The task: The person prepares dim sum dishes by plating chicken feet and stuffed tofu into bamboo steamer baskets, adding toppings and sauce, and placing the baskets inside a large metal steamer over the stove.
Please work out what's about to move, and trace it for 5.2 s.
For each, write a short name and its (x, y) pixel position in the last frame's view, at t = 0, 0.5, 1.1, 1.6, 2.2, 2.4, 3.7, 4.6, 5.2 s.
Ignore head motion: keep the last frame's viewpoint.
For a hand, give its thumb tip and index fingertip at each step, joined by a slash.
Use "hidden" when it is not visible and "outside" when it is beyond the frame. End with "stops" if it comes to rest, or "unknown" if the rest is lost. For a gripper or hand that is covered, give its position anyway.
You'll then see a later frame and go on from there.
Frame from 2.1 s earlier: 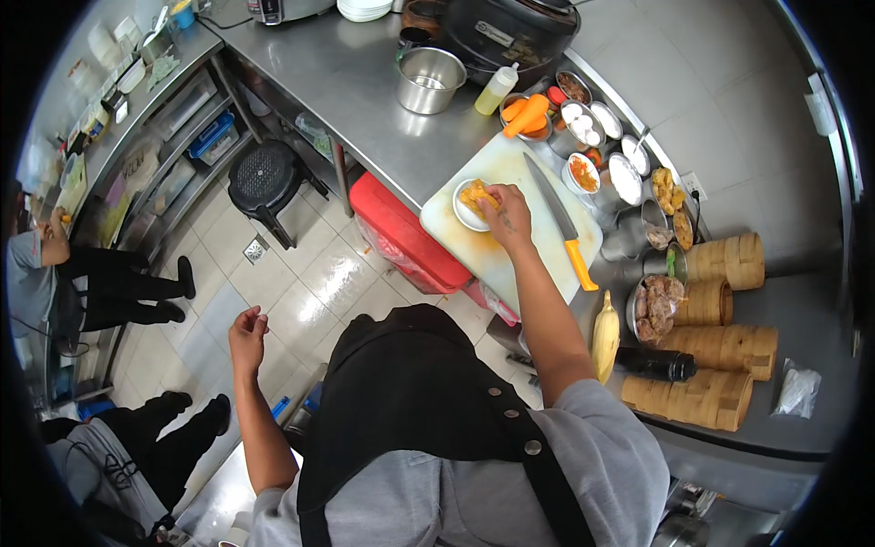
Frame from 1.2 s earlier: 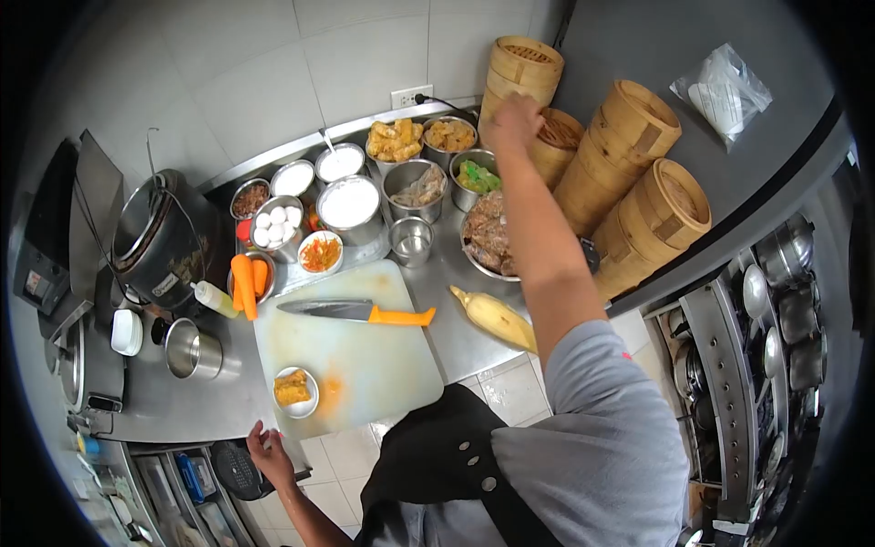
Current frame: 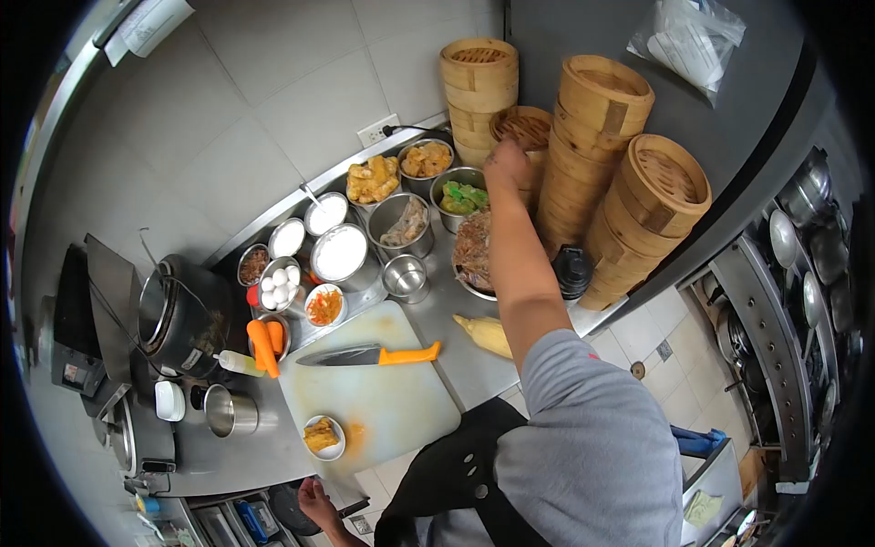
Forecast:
round bamboo steamer basket: (524, 134) (524, 128) (516, 126) (490, 101) outside outside outside outside outside
folded pale green cloth: (703, 509) (703, 509) (703, 509) (703, 509) (703, 509) (703, 509) (703, 509) (703, 509) (687, 475)
left hand: (314, 483)/(310, 481) (311, 495)/(308, 493) (314, 498)/(308, 494) (324, 507)/(317, 502) outside outside outside outside (691, 522)/(699, 526)
right hand: (500, 154)/(506, 143) (501, 151)/(508, 134) (500, 160)/(507, 140) (475, 144)/(474, 130) outside outside outside outside outside

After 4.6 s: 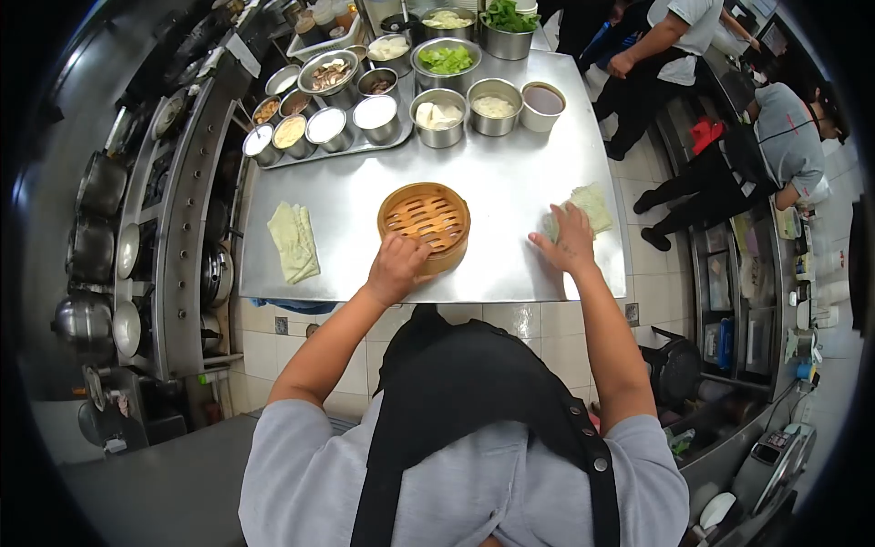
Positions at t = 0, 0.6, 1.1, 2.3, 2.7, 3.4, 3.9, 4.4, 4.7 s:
golden stuffed tofu roll: (589, 533) (589, 533) (589, 533) (607, 496) (502, 256) (425, 210) stops
small white dish: (585, 532) (585, 532) (585, 532) (603, 494) (496, 263) (428, 218) stops
small pale green cloth: (584, 212) (503, 262) (576, 460) (645, 509) (645, 509) hidden hidden hidden hidden
left hand: (432, 277)/(431, 246) (309, 237)/(303, 218) (389, 139)/(393, 126) (395, 185)/(393, 172) (391, 195)/(394, 183) (398, 218)/(399, 199) (429, 242)/(409, 187) (440, 239)/(424, 188) (441, 243)/(430, 189)
right hand: (539, 232)/(556, 210) (498, 300)/(509, 277) (561, 469)/(583, 465) (590, 504)/(590, 502) (515, 267)/(518, 269) (460, 196)/(469, 196) (509, 204)/(512, 205) (543, 140)/(542, 153) (556, 110)/(554, 126)

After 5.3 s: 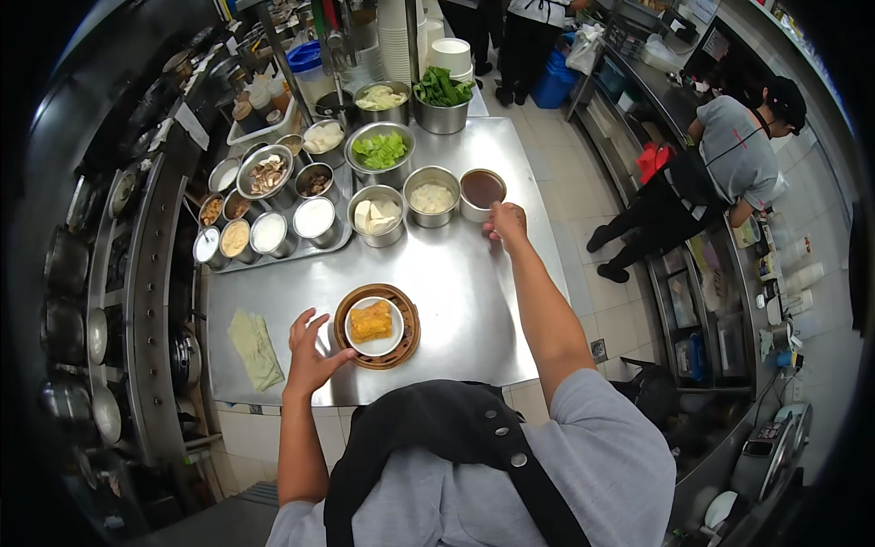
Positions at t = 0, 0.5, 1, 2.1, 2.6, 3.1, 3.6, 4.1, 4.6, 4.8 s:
white cup of brown sauce: (481, 194) (478, 241) (466, 244) (475, 244) (473, 251) (434, 279) (396, 301) (386, 302) (388, 301) (393, 300)
left hand: (352, 356)/(328, 318) (327, 368)/(302, 340) (314, 368)/(298, 343) (301, 376)/(284, 358) (298, 379)/(281, 361) (299, 383)/(281, 366) (293, 394)/(276, 379) (288, 393)/(270, 380) stops
right hand: (493, 207)/(492, 214) (493, 254)/(494, 266) (479, 250)/(466, 234) (501, 246)/(502, 262) (496, 257)/(494, 266) (464, 274)/(471, 287) (425, 288)/(436, 300) stops

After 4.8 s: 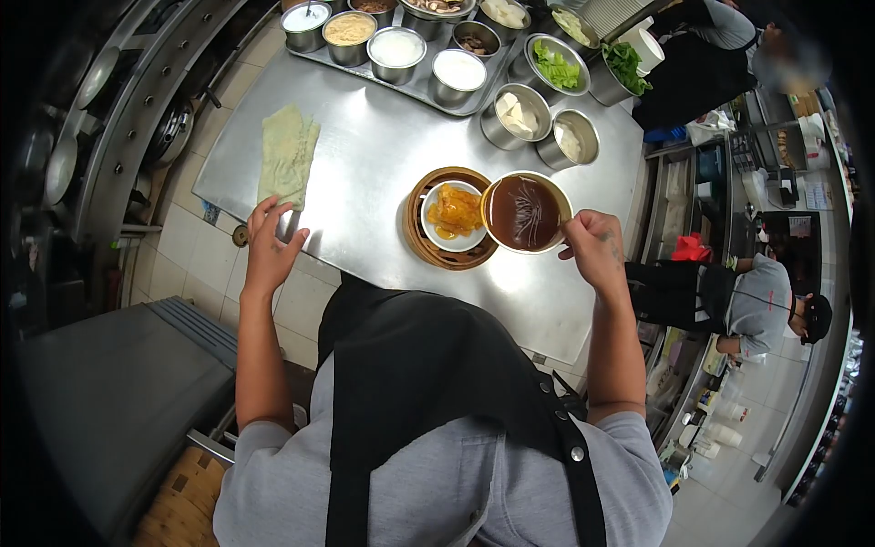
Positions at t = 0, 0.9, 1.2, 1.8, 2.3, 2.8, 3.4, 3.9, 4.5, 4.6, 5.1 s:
white cup of brown sauce: (526, 212) (521, 206) (523, 205) (520, 206) (527, 204) (538, 212) (533, 213) (540, 209) (549, 210) (549, 212) (560, 220)

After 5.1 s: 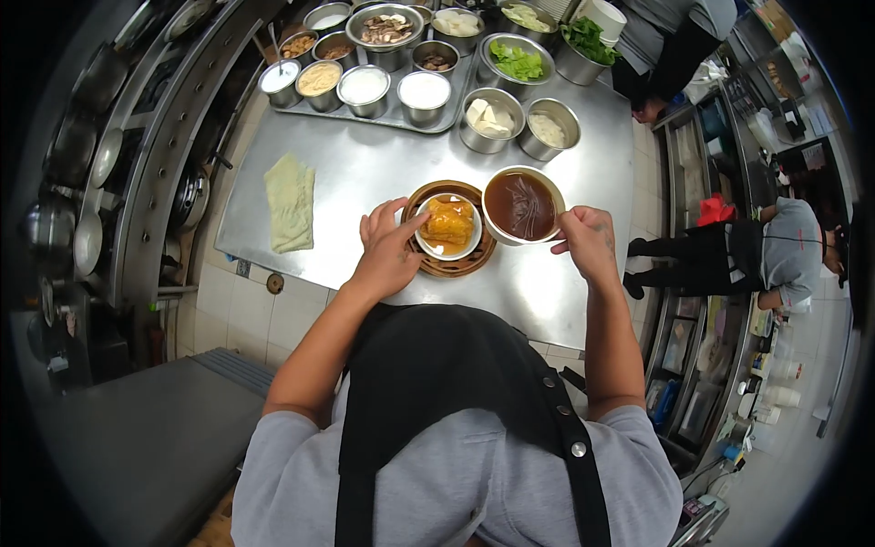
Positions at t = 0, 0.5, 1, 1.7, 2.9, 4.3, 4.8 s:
golden stuffed tofu roll: (447, 223) (447, 223) (447, 223) (447, 223) (447, 223) (422, 226) (234, 168)
small white dish: (448, 227) (448, 227) (448, 227) (448, 227) (448, 227) (424, 231) (237, 171)
round bamboo steamer basket: (448, 230) (448, 230) (448, 230) (448, 230) (448, 230) (424, 233) (245, 174)
folded pale green cloth: (290, 202) (290, 202) (290, 202) (290, 202) (285, 199) (263, 199) (263, 199)
white cup of brown sauce: (522, 205) (601, 189) (610, 129) (605, 150) (596, 150) stops
left hand: (408, 255)/(428, 216) (398, 255)/(420, 214) (311, 262)/(289, 219) (299, 289)/(271, 258) (268, 205)/(269, 192) (210, 207)/(205, 194) (126, 250)/(123, 244)
right hand: (560, 215)/(557, 230) (621, 206)/(614, 215) (620, 142)/(616, 150) (617, 160)/(609, 168) (466, 266)/(470, 274) (436, 265)/(434, 268) (240, 195)/(248, 205)

